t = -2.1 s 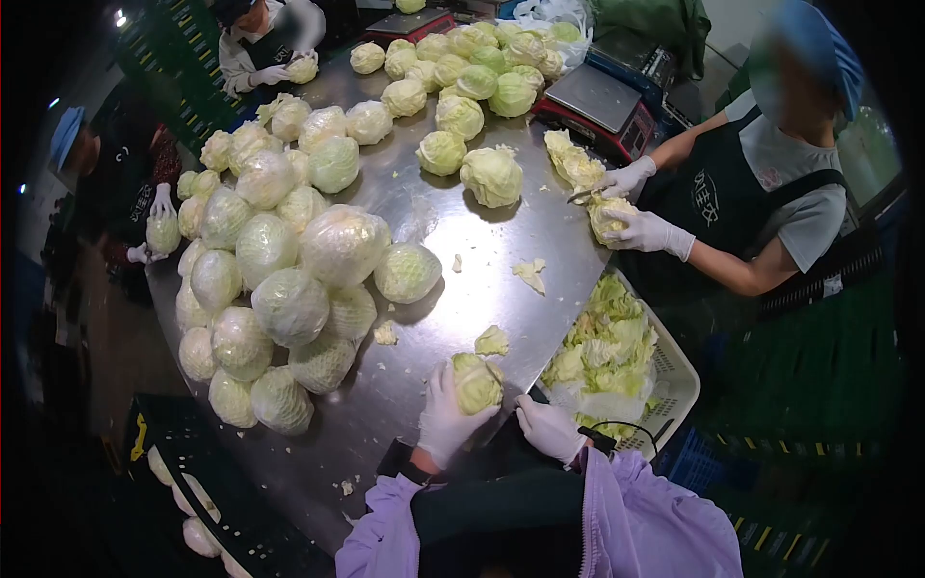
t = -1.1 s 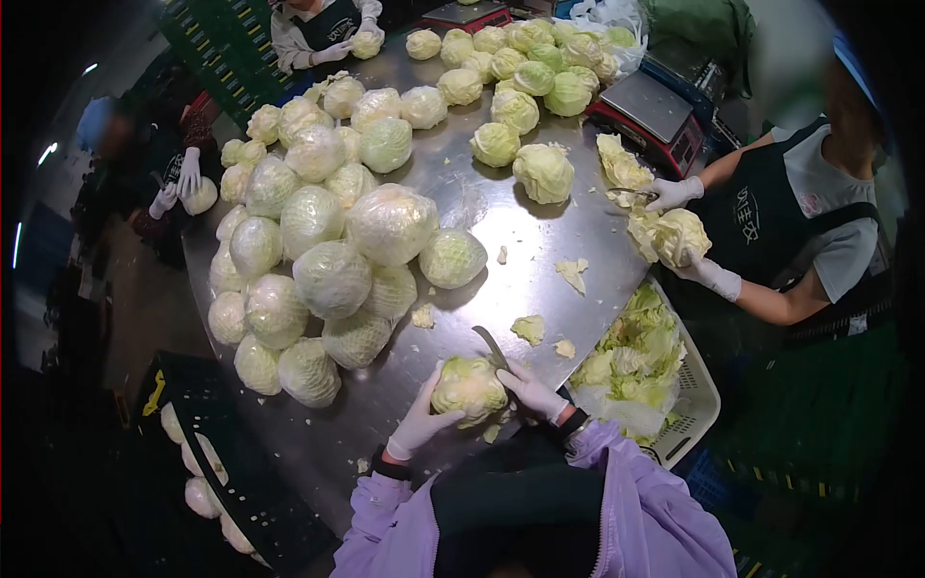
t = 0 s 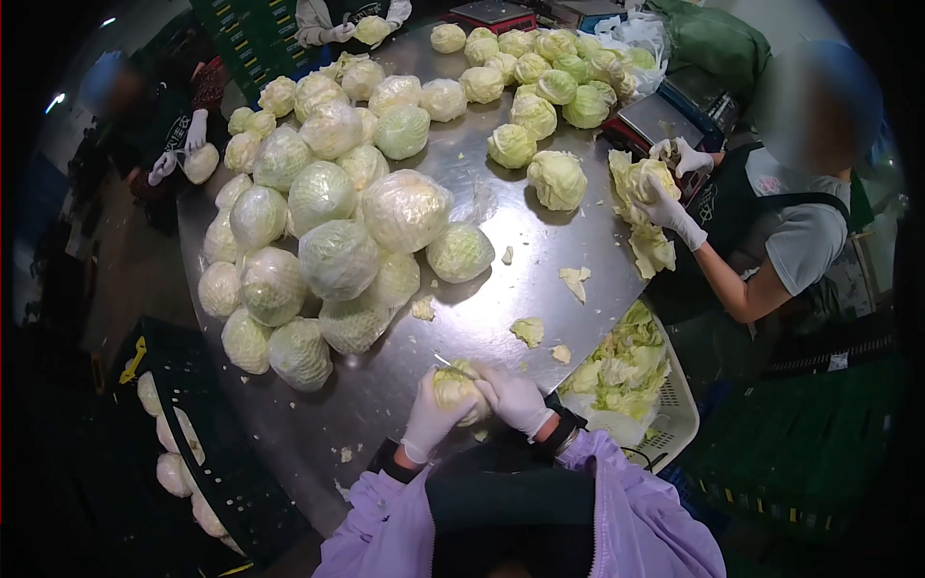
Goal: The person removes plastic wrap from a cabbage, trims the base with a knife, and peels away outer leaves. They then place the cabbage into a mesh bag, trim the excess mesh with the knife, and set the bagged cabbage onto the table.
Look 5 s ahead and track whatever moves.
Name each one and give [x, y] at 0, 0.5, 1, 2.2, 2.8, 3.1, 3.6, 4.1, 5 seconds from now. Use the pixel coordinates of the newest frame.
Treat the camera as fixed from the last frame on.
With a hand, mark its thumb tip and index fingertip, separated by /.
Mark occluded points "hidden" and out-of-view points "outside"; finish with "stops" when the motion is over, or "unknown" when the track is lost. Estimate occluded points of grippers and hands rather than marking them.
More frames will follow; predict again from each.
curved knife: [460, 368] [526, 348] [475, 349] [525, 359] [555, 323] [510, 240] [533, 295] [513, 306] [478, 397]
pale green cabbage: [458, 393] [455, 415] [460, 416] [432, 379] [545, 266] [561, 141] stops
bright green cabbage: [460, 253] [460, 253] [460, 253] [460, 253] [460, 253] [458, 253] [472, 309] [477, 324] [460, 404]
plastic wrap with foam mesh: [460, 253] [460, 253] [460, 253] [460, 253] [460, 253] [458, 253] [472, 309] [477, 324] [460, 404]
left hand: [471, 402]/[435, 367] [456, 429]/[433, 392] [450, 429]/[433, 377] [398, 368]/[435, 353] [402, 354]/[416, 345] [428, 299]/[423, 285] [460, 309]/[436, 286] [481, 351]/[459, 307] [452, 404]/[452, 391]
right hand: [478, 385]/[476, 362] [520, 369]/[525, 348] [484, 365]/[482, 365] [514, 385]/[509, 358] [575, 284]/[547, 284] [482, 252]/[492, 232] [506, 308]/[513, 287] [496, 329]/[500, 329] [485, 421]/[480, 411]

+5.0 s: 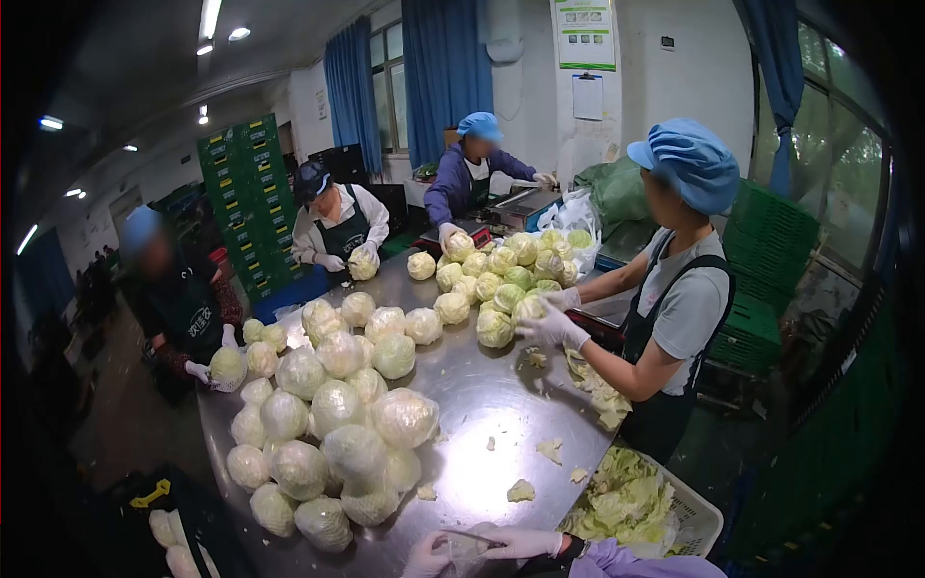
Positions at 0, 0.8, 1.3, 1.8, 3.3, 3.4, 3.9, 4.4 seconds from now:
curved knife: [474, 536] [526, 558] [541, 501] [544, 493] [492, 509] [495, 505] [586, 508] [535, 508]
bright green cabbage: [465, 553] [466, 570] [474, 540] [486, 532] [442, 529] [439, 532] [374, 547] [369, 553]
plastic wrap with foam mesh: [465, 553] [477, 569] [469, 541] [459, 536] [445, 531] [444, 537] [548, 521] hidden
left hand: [456, 548]/[455, 541] [429, 557]/[438, 557] [430, 539]/[440, 539] [390, 538]/[397, 550] [413, 533]/[415, 529] [402, 538]/[405, 533] [371, 536]/[352, 520] [389, 565]/[353, 536]
right hand: [482, 552]/[478, 547] [532, 565]/[532, 561] [526, 512]/[518, 509] [527, 499]/[529, 503] [474, 533]/[475, 532] [478, 531]/[477, 529] [574, 528]/[573, 520] [531, 529]/[528, 514]

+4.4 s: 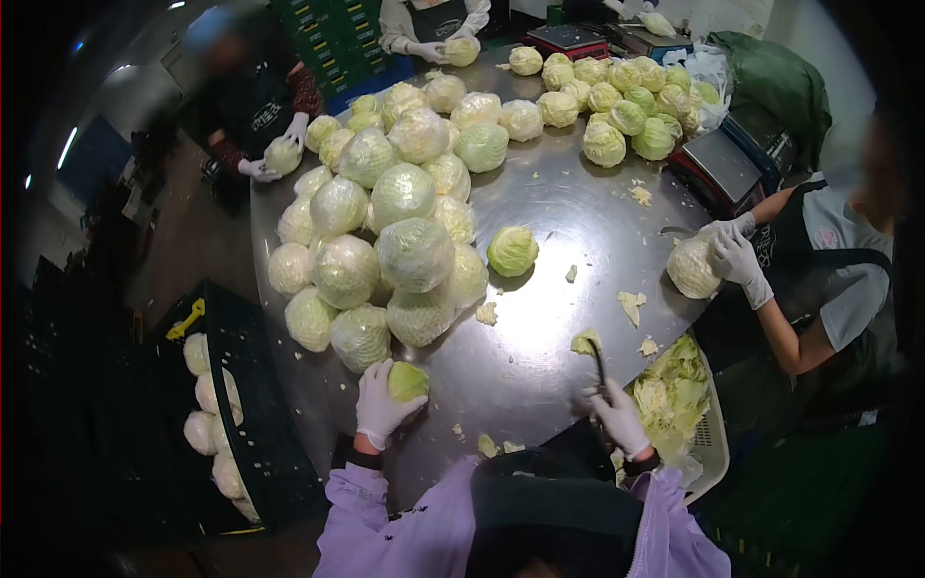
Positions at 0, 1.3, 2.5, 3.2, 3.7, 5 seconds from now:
curved knife: [601, 376] [530, 374] [520, 382] [549, 358] [544, 354] [512, 366]
bright green cabbage: [403, 384] [510, 381] [509, 387] [517, 383] [520, 383] [487, 388]
left hand: [422, 402]/[390, 361] [527, 386]/[495, 353] [513, 392]/[508, 360] [519, 381]/[509, 350] [521, 381]/[510, 356] [488, 385]/[477, 365]
right hand: [589, 401]/[591, 380] [546, 398]/[547, 393] [535, 397]/[540, 365] [551, 370]/[552, 345] [544, 373]/[544, 352] [509, 400]/[516, 363]

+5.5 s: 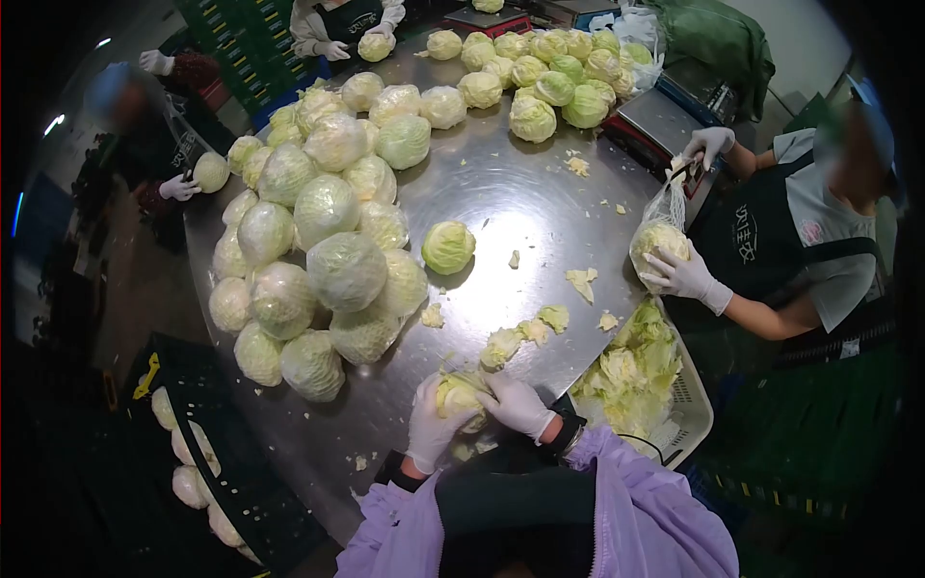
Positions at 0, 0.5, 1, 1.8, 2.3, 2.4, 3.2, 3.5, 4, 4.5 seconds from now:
curved knife: [474, 386] [528, 371] [585, 353] [513, 263] [484, 251] [485, 268] [499, 380] [489, 360] [501, 348] [491, 356]
bright green cabbage: [460, 400] [430, 392] [435, 367] [486, 175] stops
small green cabbage: [448, 247] [448, 247] [448, 247] [448, 247] [447, 250] [447, 265] [473, 369] [470, 369] [481, 386] [473, 391]
left hand: [473, 411]/[440, 376] [431, 408]/[406, 372] [444, 381]/[438, 346] [447, 334]/[430, 316] [465, 325]/[437, 302] [461, 315]/[422, 282] [491, 391]/[453, 351] [485, 394]/[449, 351] [490, 418]/[460, 366] [485, 422]/[450, 371]
right hand: [476, 395]/[480, 378] [512, 373]/[514, 367] [566, 385]/[571, 353] [496, 256]/[495, 251] [462, 252]/[466, 247] [463, 280]/[472, 260] [512, 393]/[508, 380] [499, 378]/[495, 367] [507, 363]/[507, 358] [500, 372]/[499, 357]

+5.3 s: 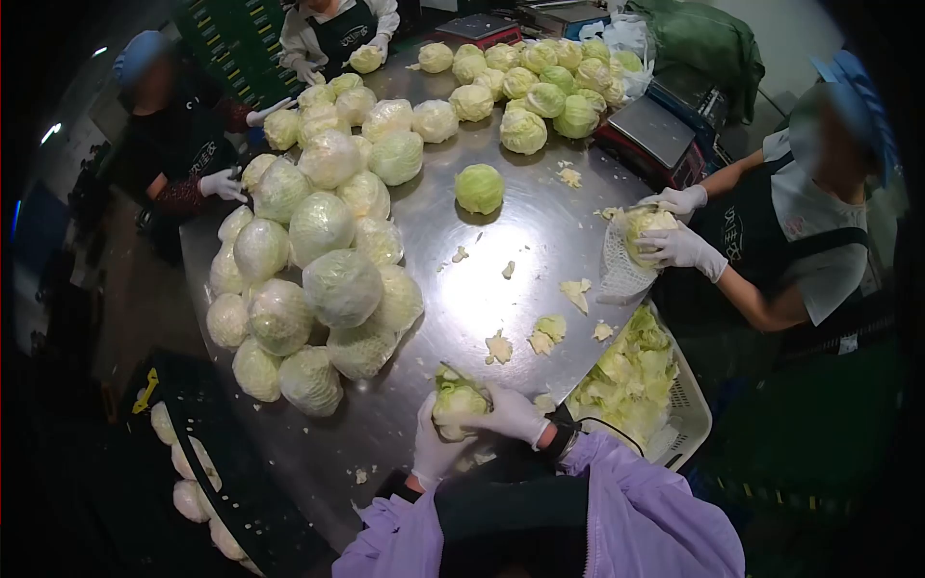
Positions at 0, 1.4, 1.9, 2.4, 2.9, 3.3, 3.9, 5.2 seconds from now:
curved knife: [474, 386] [514, 357] [516, 350] [501, 378] [521, 349] [513, 288] [525, 407] [613, 310]
small green cabbage: [460, 403] [574, 148] stops
wrapped green cabbage: [341, 288] [343, 283] [424, 348] [453, 377] [493, 307] [480, 243] stops
large pale yellow cabbage: [397, 296] [397, 296] [397, 296] [397, 296] [390, 294] [474, 342] [477, 336] [487, 311]
pale cabbage in clear plastic bag: [361, 348] [361, 348] [361, 348] [361, 348] [366, 343] [434, 377] [447, 383] [452, 370]
left hand: [473, 433]/[431, 396] [327, 287]/[294, 280] [441, 381]/[391, 327] [470, 409]/[415, 364] [374, 326]/[344, 317] [441, 370]/[414, 348] [444, 363]/[419, 349] [467, 374]/[451, 341]
right hand: [466, 415]/[480, 390] [514, 374]/[506, 367] [501, 353]/[495, 340] [487, 400]/[484, 378] [510, 366]/[509, 335] [503, 311]/[502, 293] [534, 423]/[538, 420] [597, 310]/[593, 306]

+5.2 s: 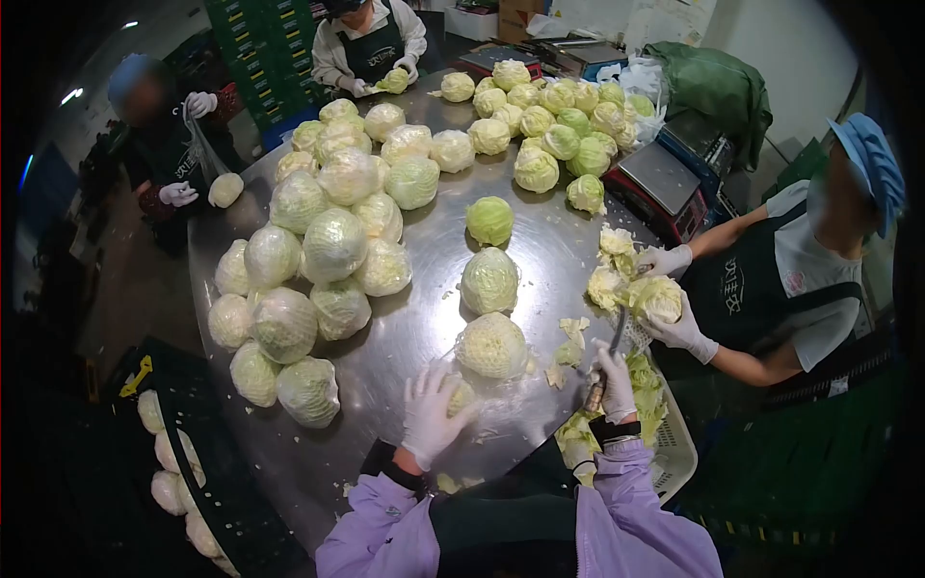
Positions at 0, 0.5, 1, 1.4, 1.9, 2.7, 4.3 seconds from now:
curved knife: [610, 354] [581, 348] [553, 341] [550, 350] [518, 381] [509, 369] [610, 342]
large pale yellow cabbage: [491, 347] [501, 352] [514, 335] [515, 348] [510, 366] [475, 362] [585, 402]
pale cabbage in clear plastic bag: [451, 400] [448, 408] [381, 361] [392, 343] stops
left hand: [466, 405]/[454, 372] [484, 426]/[478, 406] [413, 347]/[402, 318] [519, 357]/[498, 322] [508, 377]/[492, 338] [450, 362]/[448, 347] [562, 442]/[570, 415]
right hand: [594, 353]/[590, 349] [492, 364]/[494, 334] [535, 362]/[537, 359] [523, 364]/[531, 347] [498, 394]/[500, 390] [502, 357]/[491, 359] [591, 416]/[584, 387]

